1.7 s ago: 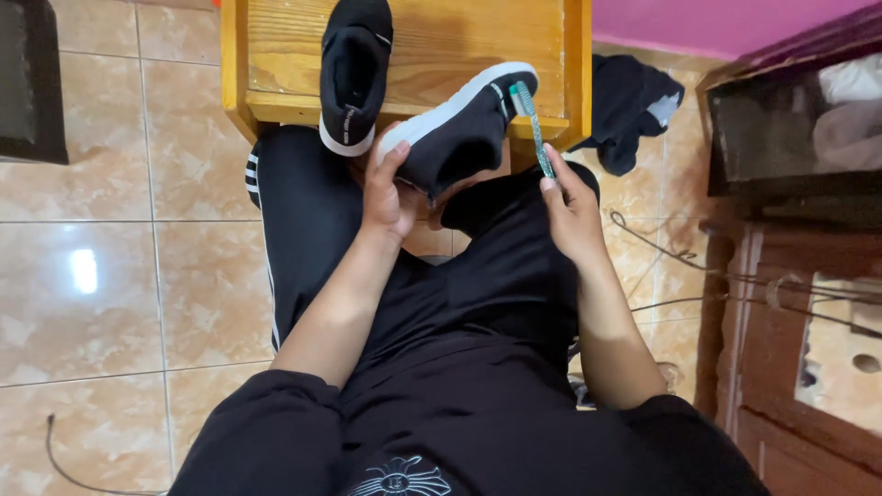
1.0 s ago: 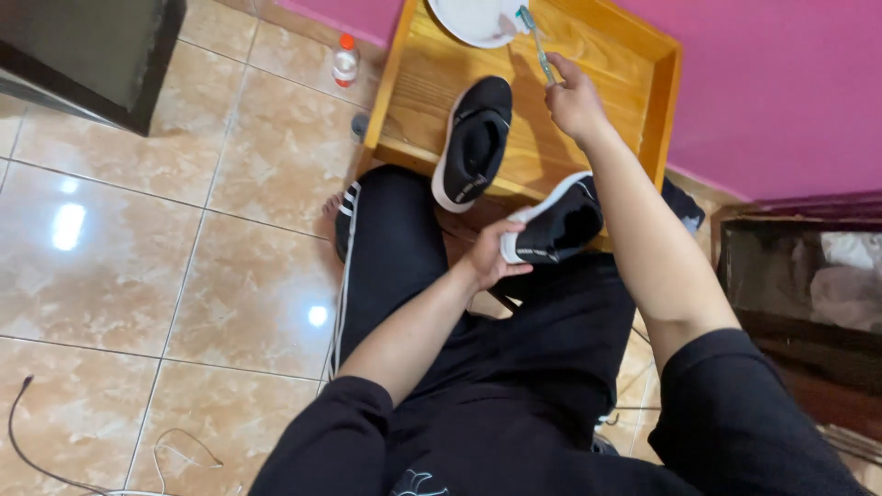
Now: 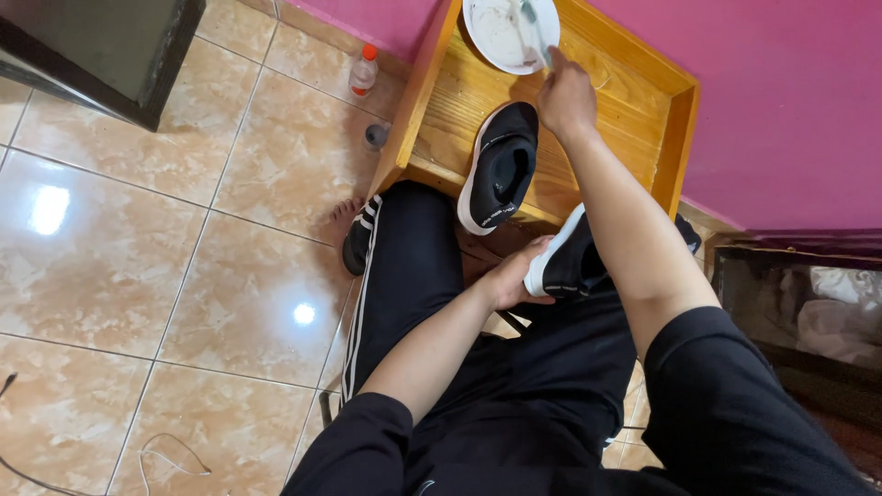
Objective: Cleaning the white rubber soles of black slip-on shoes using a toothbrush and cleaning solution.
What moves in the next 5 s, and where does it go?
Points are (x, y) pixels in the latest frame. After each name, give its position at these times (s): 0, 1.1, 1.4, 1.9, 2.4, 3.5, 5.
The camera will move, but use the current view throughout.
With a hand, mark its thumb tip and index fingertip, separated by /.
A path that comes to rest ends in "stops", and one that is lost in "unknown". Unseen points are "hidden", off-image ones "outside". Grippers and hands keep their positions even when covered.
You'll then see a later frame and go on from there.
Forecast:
black slip-on shoe with white sole: (566, 256) (568, 279) (566, 283) (566, 280) (568, 257) (574, 242) (580, 268)
green toothbrush: (537, 34) (532, 45) (540, 36) (543, 31) (571, 35) (674, 254) (648, 255)
left hand: (549, 240)/(558, 236) (566, 287)/(572, 235) (561, 268)/(575, 239) (560, 265)/(575, 238) (560, 269)/(552, 221) (528, 267)/(577, 259) (519, 266)/(593, 302)
right hand: (554, 76)/(550, 46) (550, 88)/(538, 61) (552, 81)/(552, 50) (557, 81)/(558, 45) (582, 76)/(580, 42) (687, 292)/(686, 271) (676, 285)/(667, 268)

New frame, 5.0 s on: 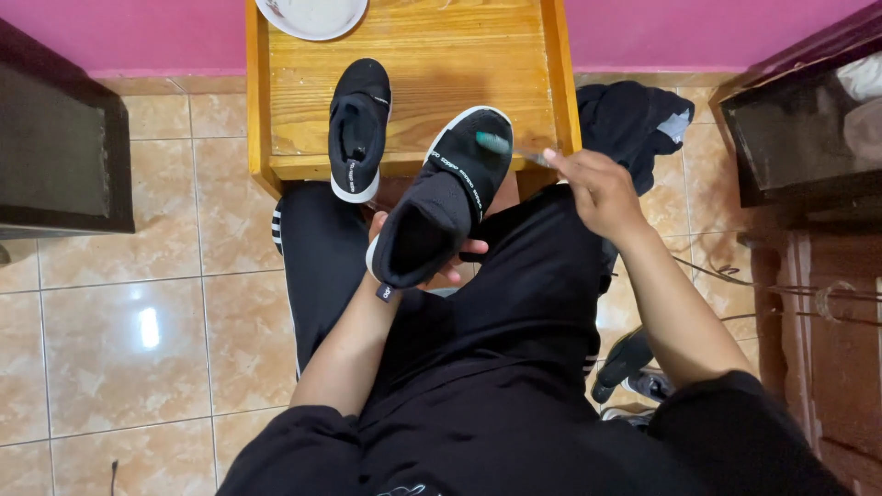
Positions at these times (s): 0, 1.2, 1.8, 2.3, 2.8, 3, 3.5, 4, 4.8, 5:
black slip-on shoe with white sole: (441, 197) (413, 196) (426, 190) (428, 184) (426, 184) (435, 187) (431, 181) (436, 186) (428, 177) (418, 180)
green toothbrush: (524, 153) (510, 187) (508, 171) (507, 165) (516, 177) (519, 129) (536, 122) (516, 139) (511, 163) (516, 167)
left hand: (379, 220)/(470, 224) (338, 248)/(414, 230) (324, 281)/(389, 272) (326, 288)/(387, 281) (370, 209)/(436, 206) (379, 205)/(445, 206) (387, 213)/(449, 211) (404, 218)/(455, 208) (380, 228)/(443, 205) (375, 206)/(446, 193)
right hand: (568, 170)/(546, 157) (536, 205)/(523, 187) (533, 199)/(524, 176) (533, 192)/(523, 170) (536, 202)/(527, 180) (541, 164)/(533, 139) (559, 172)/(552, 143) (546, 169)/(525, 144) (544, 194)/(528, 185) (547, 199)/(534, 176)

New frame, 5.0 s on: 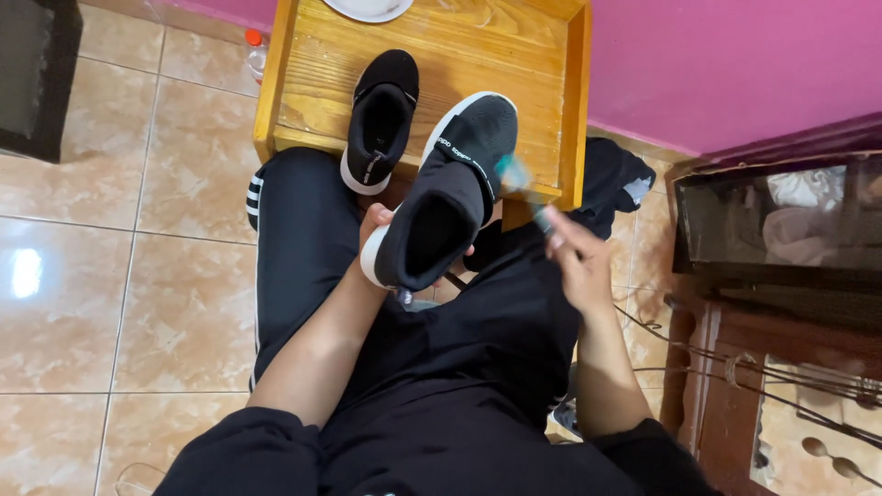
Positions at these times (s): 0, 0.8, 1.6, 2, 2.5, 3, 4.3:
black slip-on shoe with white sole: (445, 190) (424, 177) (468, 209) (479, 217) (476, 221) (467, 214) (468, 225)
green toothbrush: (531, 198) (518, 188) (549, 119) (448, 24) (396, 3) outside (393, 11)
left hand: (395, 206)/(470, 210) (394, 225)/(454, 218) (448, 217)/(470, 206) (461, 226)/(466, 194) (461, 225)/(467, 195) (451, 222)/(458, 198) (455, 233)/(446, 187)
right hand: (553, 236)/(547, 212) (538, 223)/(531, 200) (565, 166)/(560, 137) (476, 53)/(458, 32) (419, 35)/(409, 18) (442, 26)/(427, 2) (425, 43)/(409, 17)

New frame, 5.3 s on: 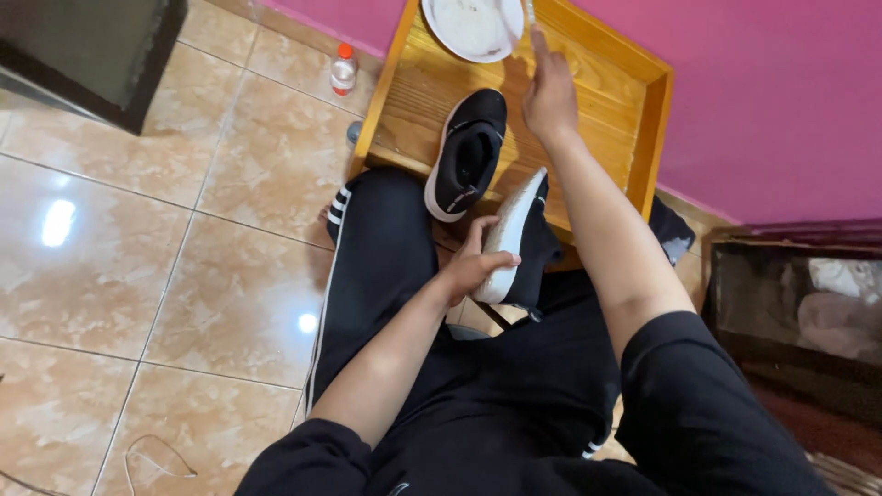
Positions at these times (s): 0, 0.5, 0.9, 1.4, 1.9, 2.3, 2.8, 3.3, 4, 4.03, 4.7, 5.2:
black slip-on shoe with white sole: (522, 242) (523, 224) (518, 208) (526, 219) (528, 215) (525, 215) (526, 213) (527, 213) (524, 211) (524, 211) (528, 214) (517, 208)
green toothbrush: (531, 14) (538, 67) (560, 247) (559, 246) (531, 278) (531, 276) (518, 273) (515, 269) (555, 237) (547, 247) (570, 214) (572, 218)
left hand: (515, 256)/(500, 220) (518, 259)/(502, 206) (492, 206)/(496, 185) (508, 222)/(508, 193) (506, 217)/(506, 189) (502, 213)/(502, 187) (504, 210)/(504, 188) (505, 208)/(503, 186) (502, 221)/(502, 194) (501, 220)/(501, 194) (496, 224)/(500, 199) (479, 211)/(478, 203)
right hand: (541, 77)/(537, 26) (551, 114)/(544, 80) (579, 285)/(578, 262) (583, 286)/(571, 277) (568, 305)/(551, 300) (562, 303)/(549, 289) (557, 299)/(540, 290) (555, 298)/(540, 293) (586, 273)/(574, 272) (583, 275)/(572, 275) (595, 251)/(582, 236) (591, 250)/(583, 235)

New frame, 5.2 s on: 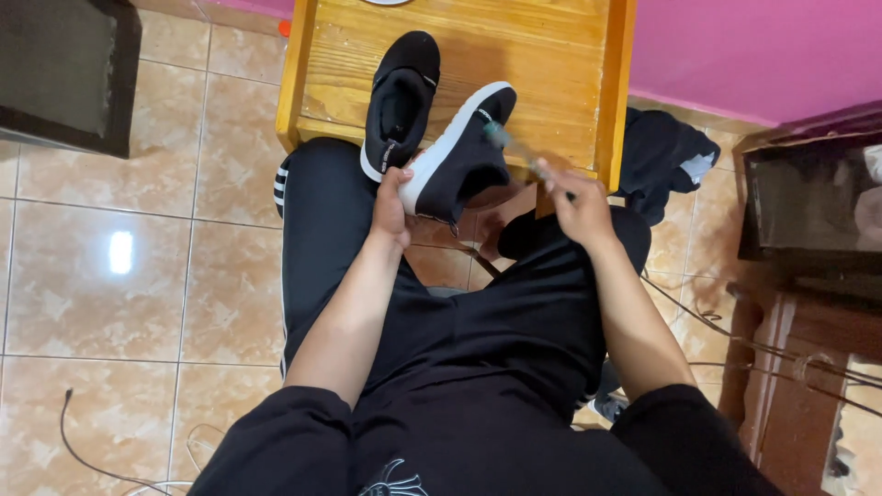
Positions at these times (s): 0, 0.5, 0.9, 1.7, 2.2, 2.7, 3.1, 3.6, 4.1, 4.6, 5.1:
black slip-on shoe with white sole: (460, 154) (459, 151) (456, 147) (449, 143) (452, 142) (446, 142) (444, 143) (442, 143) (446, 145) (453, 145) (453, 148)
green toothbrush: (521, 153) (504, 184) (495, 168) (512, 151) (500, 164) (494, 160) (490, 170) (492, 181) (493, 181) (482, 158) (482, 149)
left hand: (417, 165)/(422, 157) (408, 163)/(420, 170) (402, 165)/(414, 174) (397, 166)/(410, 179) (402, 159)/(424, 173) (394, 165)/(421, 176) (390, 168)/(423, 178) (396, 170)/(426, 179) (399, 171)/(423, 181) stops
right hand: (548, 185)/(534, 169) (529, 205)/(519, 187) (520, 196)/(511, 177) (524, 184)/(525, 164) (512, 199)/(511, 173) (512, 205)/(505, 171) (511, 210)/(504, 177) (518, 221)/(507, 198) (522, 223)/(505, 204) (510, 202)/(496, 176) (511, 202)/(494, 169)

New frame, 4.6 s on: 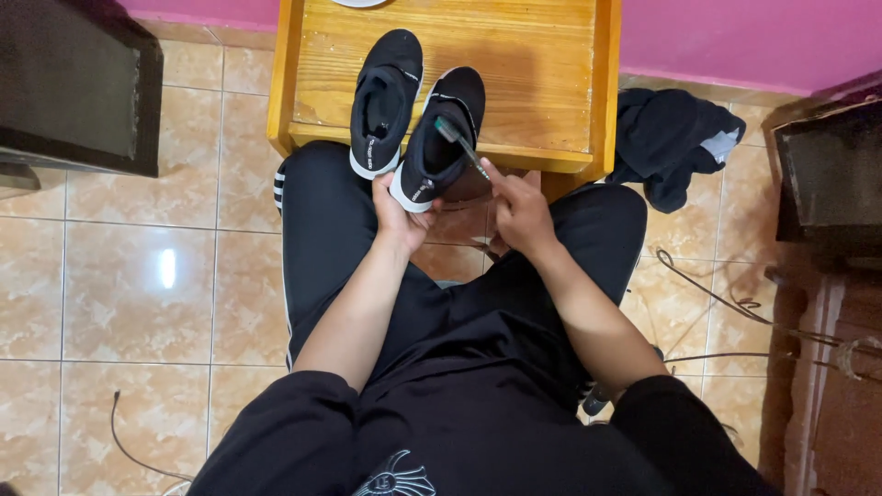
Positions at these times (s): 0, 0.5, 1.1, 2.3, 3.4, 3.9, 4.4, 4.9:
black slip-on shoe with white sole: (441, 139) (442, 142) (440, 139) (455, 133) (453, 141) (456, 147) (440, 166) (457, 166)
green toothbrush: (467, 149) (464, 139) (459, 145) (472, 165) (552, 128) (536, 154) (518, 197) (535, 171)
left hand: (394, 164)/(416, 173) (394, 164)/(417, 172) (396, 168)/(422, 175) (423, 173)/(420, 141) (451, 207)/(415, 158) (448, 159)/(433, 157) (425, 183)/(465, 179) (443, 199)/(463, 190)
right hand: (500, 191)/(482, 165) (499, 191)/(477, 158) (508, 185)/(477, 161) (506, 201)/(491, 177) (545, 163)/(558, 132) (521, 185)/(520, 180) (425, 273)/(463, 216) (461, 248)/(476, 220)

